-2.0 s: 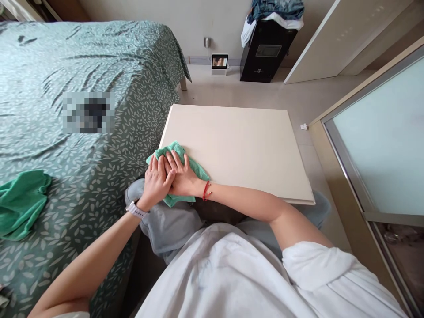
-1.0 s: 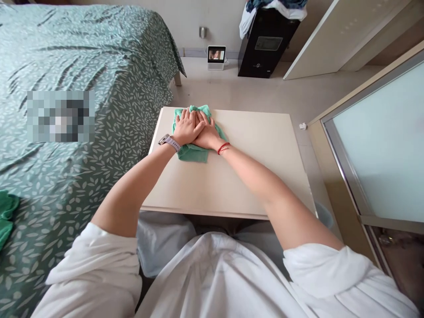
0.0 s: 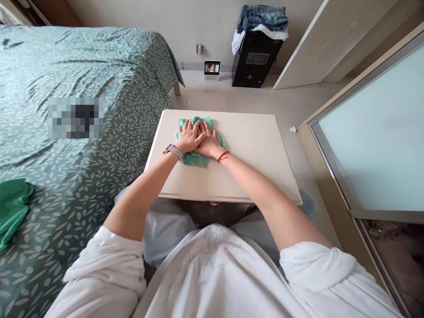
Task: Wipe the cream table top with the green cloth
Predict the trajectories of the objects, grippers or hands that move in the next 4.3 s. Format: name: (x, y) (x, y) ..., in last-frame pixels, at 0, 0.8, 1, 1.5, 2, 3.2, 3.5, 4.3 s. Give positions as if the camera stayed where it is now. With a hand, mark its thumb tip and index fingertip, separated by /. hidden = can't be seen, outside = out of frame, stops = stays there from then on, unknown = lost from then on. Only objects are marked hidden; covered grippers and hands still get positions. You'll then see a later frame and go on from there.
mint green cleaning cloth: (199, 141) (208, 175) (210, 159) (213, 129) (213, 127) (226, 173) (228, 151) (230, 123)
left hand: (204, 134)/(199, 121) (216, 168)/(206, 153) (217, 150)/(209, 138) (219, 119)/(215, 111) (218, 118)/(214, 110) (231, 191)/(229, 154) (233, 167)/(231, 135) (238, 133)/(233, 110)
right hand: (188, 146)/(192, 124) (200, 184)/(197, 158) (201, 166)/(202, 141) (203, 131)/(207, 112) (202, 130)/(207, 112) (215, 176)/(217, 154) (219, 153)/(221, 136) (222, 123)/(225, 111)

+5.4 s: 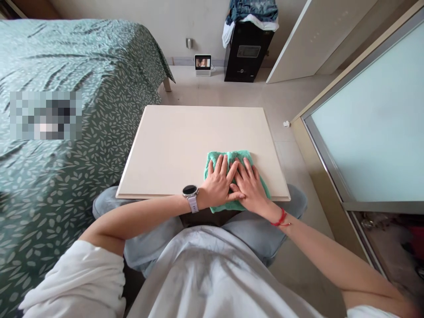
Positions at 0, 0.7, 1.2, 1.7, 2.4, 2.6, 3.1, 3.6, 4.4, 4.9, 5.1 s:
mint green cleaning cloth: (234, 180) (240, 124) (239, 119) (249, 156) (257, 178) (257, 159) (252, 126) (251, 127) (255, 181) (236, 144) (231, 129)
left hand: (248, 197)/(237, 163) (248, 120)/(241, 107) (246, 116)/(240, 103) (259, 158)/(250, 136) (274, 188)/(265, 159) (272, 159)/(266, 138) (265, 121)/(259, 108) (262, 124)/(257, 110) (267, 195)/(261, 168) (242, 140)/(235, 124) (238, 124)/(231, 110)
right hand: (228, 183)/(226, 164) (236, 116)/(235, 109) (236, 112)/(235, 106) (247, 152)/(244, 140) (260, 176)/(256, 160) (261, 151)/(258, 139) (255, 117)/(253, 112) (254, 120)/(252, 113) (256, 184)/(254, 167) (232, 136)/(230, 126) (227, 120)/(227, 112)

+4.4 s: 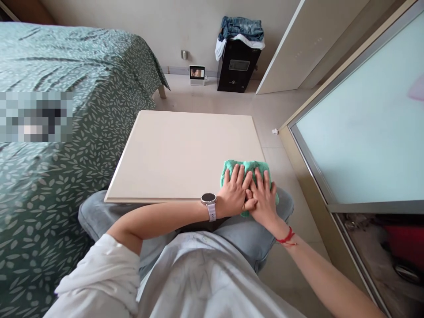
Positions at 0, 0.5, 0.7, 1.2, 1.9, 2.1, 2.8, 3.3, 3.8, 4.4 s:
mint green cleaning cloth: (245, 185) (228, 149) (223, 135) (222, 127) (209, 174) (202, 182) (196, 131) (197, 130) (192, 168) (180, 156)
left hand: (257, 198)/(251, 172) (233, 146)/(226, 130) (229, 131)/(223, 117) (226, 123)/(222, 110) (215, 177)/(208, 154) (213, 191)/(201, 165) (202, 125)/(200, 115) (201, 125)/(198, 114) (197, 164)/(193, 149) (185, 149)/(182, 137)
right hand: (246, 187)/(244, 171) (224, 141)/(222, 132) (219, 127)/(219, 119) (218, 120)/(218, 113) (203, 173)/(203, 154) (193, 190)/(190, 166) (191, 129)/(191, 116) (192, 128)/(193, 115) (185, 166)/(185, 149) (173, 153)/(173, 137)

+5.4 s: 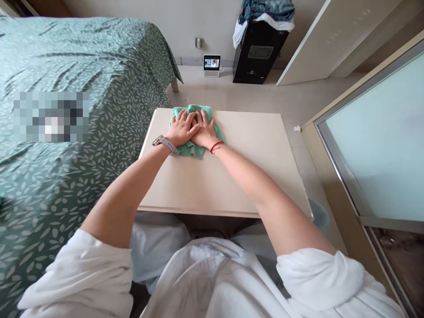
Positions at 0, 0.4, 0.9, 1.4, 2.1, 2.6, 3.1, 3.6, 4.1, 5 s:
mint green cleaning cloth: (194, 131) (191, 165) (180, 186) (174, 137) (171, 127) (160, 169) (171, 187) (187, 132) (188, 121) (207, 189)
left hand: (197, 125)/(195, 113) (194, 162)/(191, 144) (187, 187)/(180, 167) (177, 129)/(174, 117) (171, 120)/(167, 110) (157, 165)/(147, 151) (180, 187)/(164, 169) (194, 123)/(188, 112) (194, 112)/(190, 103) (220, 196)/(206, 170)
right hand: (189, 128)/(188, 115) (184, 164)/(184, 145) (173, 192)/(167, 171) (166, 134)/(165, 119) (162, 125)/(158, 114) (150, 173)/(139, 159) (169, 195)/(154, 176) (181, 130)/(178, 116) (184, 117)/(181, 107) (203, 198)/(194, 177)

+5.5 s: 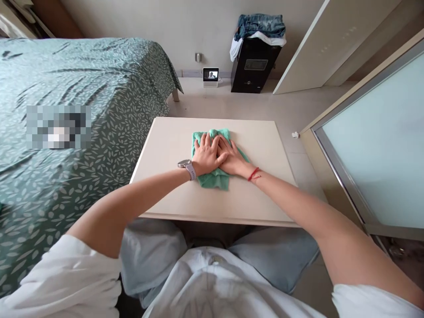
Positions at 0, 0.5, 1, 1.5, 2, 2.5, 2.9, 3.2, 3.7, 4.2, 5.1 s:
mint green cleaning cloth: (215, 159) (217, 132) (219, 143) (229, 197) (235, 171) (234, 135) (272, 144) (288, 193) (281, 189) (264, 138) (151, 183)
left hand: (225, 154)/(218, 137) (224, 124)/(220, 114) (226, 140)/(221, 126) (241, 200)/(230, 174) (157, 195)/(142, 176) (136, 186)/(128, 178) (136, 185)/(129, 177) (137, 184)/(130, 177) (134, 186)/(129, 180) (134, 189)/(129, 180) (114, 214)/(104, 197)
right hand: (213, 158)/(208, 141) (213, 128)/(211, 117) (216, 142)/(213, 130) (226, 200)/(220, 178) (214, 169)/(214, 153) (222, 130)/(222, 118) (266, 137)/(272, 126) (280, 183)/(284, 164) (261, 188)/(273, 166) (244, 129)/(253, 118) (132, 197)/(122, 189)

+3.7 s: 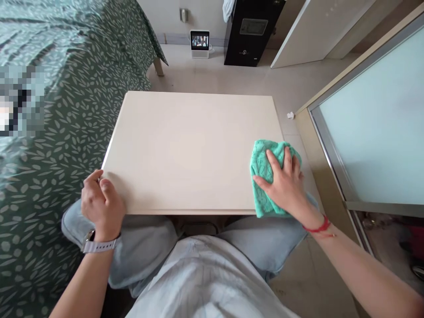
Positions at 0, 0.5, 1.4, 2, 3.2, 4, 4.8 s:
mint green cleaning cloth: (274, 175) (258, 117) (128, 174) (169, 114) (200, 112) (222, 164) (240, 174)
left hand: (104, 180)/(100, 172) (102, 184)/(98, 173) (76, 216)/(57, 198) (65, 220)/(74, 201) (69, 209)/(85, 197) (78, 201)/(100, 189) (87, 194)/(107, 186)
right hand: (253, 174)/(266, 150) (237, 107)/(246, 93) (105, 192)/(92, 183) (150, 117)/(144, 102) (184, 111)/(178, 96) (208, 175)/(194, 155) (220, 174)/(214, 148)

